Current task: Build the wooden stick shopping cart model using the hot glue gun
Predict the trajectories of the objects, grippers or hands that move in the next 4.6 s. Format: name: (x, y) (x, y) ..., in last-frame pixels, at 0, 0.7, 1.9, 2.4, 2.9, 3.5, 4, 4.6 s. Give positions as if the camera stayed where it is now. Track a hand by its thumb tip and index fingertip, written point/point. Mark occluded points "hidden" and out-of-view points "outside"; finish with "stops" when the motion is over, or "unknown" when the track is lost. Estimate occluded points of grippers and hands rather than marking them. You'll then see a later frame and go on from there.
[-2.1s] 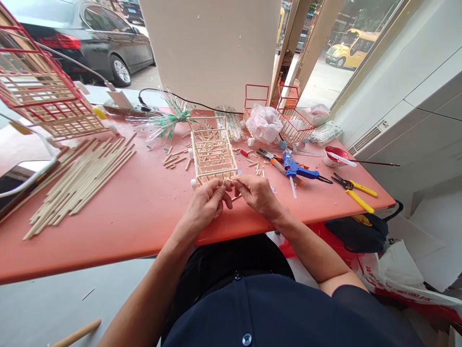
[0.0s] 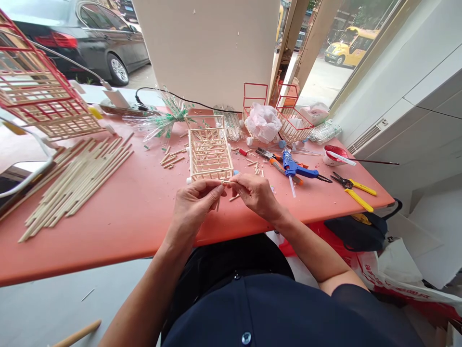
L-shaped joined wooden sticks: (219, 194) (221, 184) (220, 197) stops

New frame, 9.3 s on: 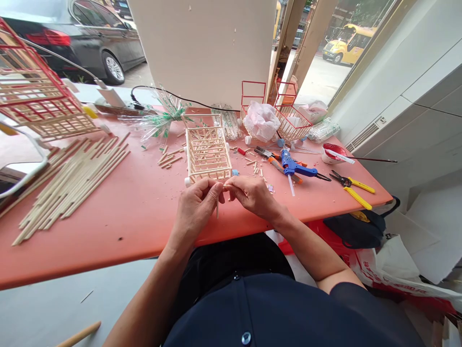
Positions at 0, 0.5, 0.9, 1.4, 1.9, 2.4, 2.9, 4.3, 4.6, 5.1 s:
short wooden stick: (227, 185) (226, 185) (226, 186) (226, 185) (227, 185) (225, 184) (218, 181) (233, 198) (238, 197) (244, 192)
left hand: (223, 183)/(222, 198) (224, 182)/(221, 198) (222, 184)/(221, 199) (225, 182)/(221, 198) (223, 184)/(222, 198) (225, 188)/(224, 196) (221, 185)/(220, 187) (237, 198)/(238, 204) (239, 194)/(236, 207) (246, 194)/(242, 202)
right hand: (224, 187)/(226, 197) (224, 187)/(226, 197) (224, 188)/(225, 197) (224, 186)/(226, 197) (225, 187)/(226, 196) (227, 184)/(229, 193) (232, 179)/(231, 183) (234, 197)/(237, 186) (239, 204)/(238, 196) (294, 181)/(296, 161)

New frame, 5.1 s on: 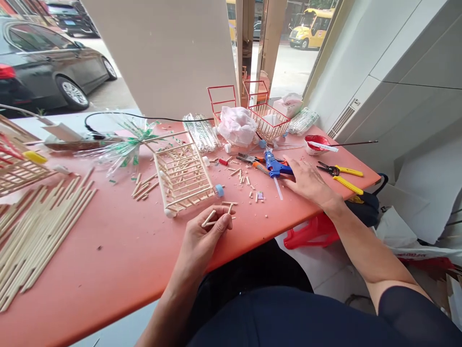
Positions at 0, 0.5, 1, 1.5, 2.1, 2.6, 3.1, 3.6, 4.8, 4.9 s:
blue hot glue gun: (274, 166) (303, 163) (265, 195) (264, 196) (260, 199) (258, 202) (278, 165) (270, 171) stops
L-shaped joined wooden sticks: (209, 221) (199, 224) (195, 225) (195, 226) (195, 226) (195, 226) (197, 228) (198, 228) (198, 223) (198, 218)
short wooden stick: (230, 208) (222, 208) (221, 208) (221, 208) (221, 208) (220, 210) (223, 211) (222, 212) (233, 189) (233, 190)
left hand: (232, 212)/(231, 218) (224, 212)/(224, 215) (221, 212)/(223, 213) (221, 212)/(222, 212) (220, 212)/(222, 212) (218, 212)/(225, 214) (219, 214)/(227, 216) (221, 216)/(228, 214) (224, 219)/(218, 212) (221, 218)/(218, 214)
right hand: (283, 179)/(281, 159) (296, 175)/(291, 183) (267, 208)/(270, 216) (268, 207)/(278, 215) (268, 208)/(284, 217) (264, 210)/(277, 215) (293, 166)/(290, 158) (289, 168)/(281, 157) (228, 192)/(228, 198) (228, 190)/(229, 196)

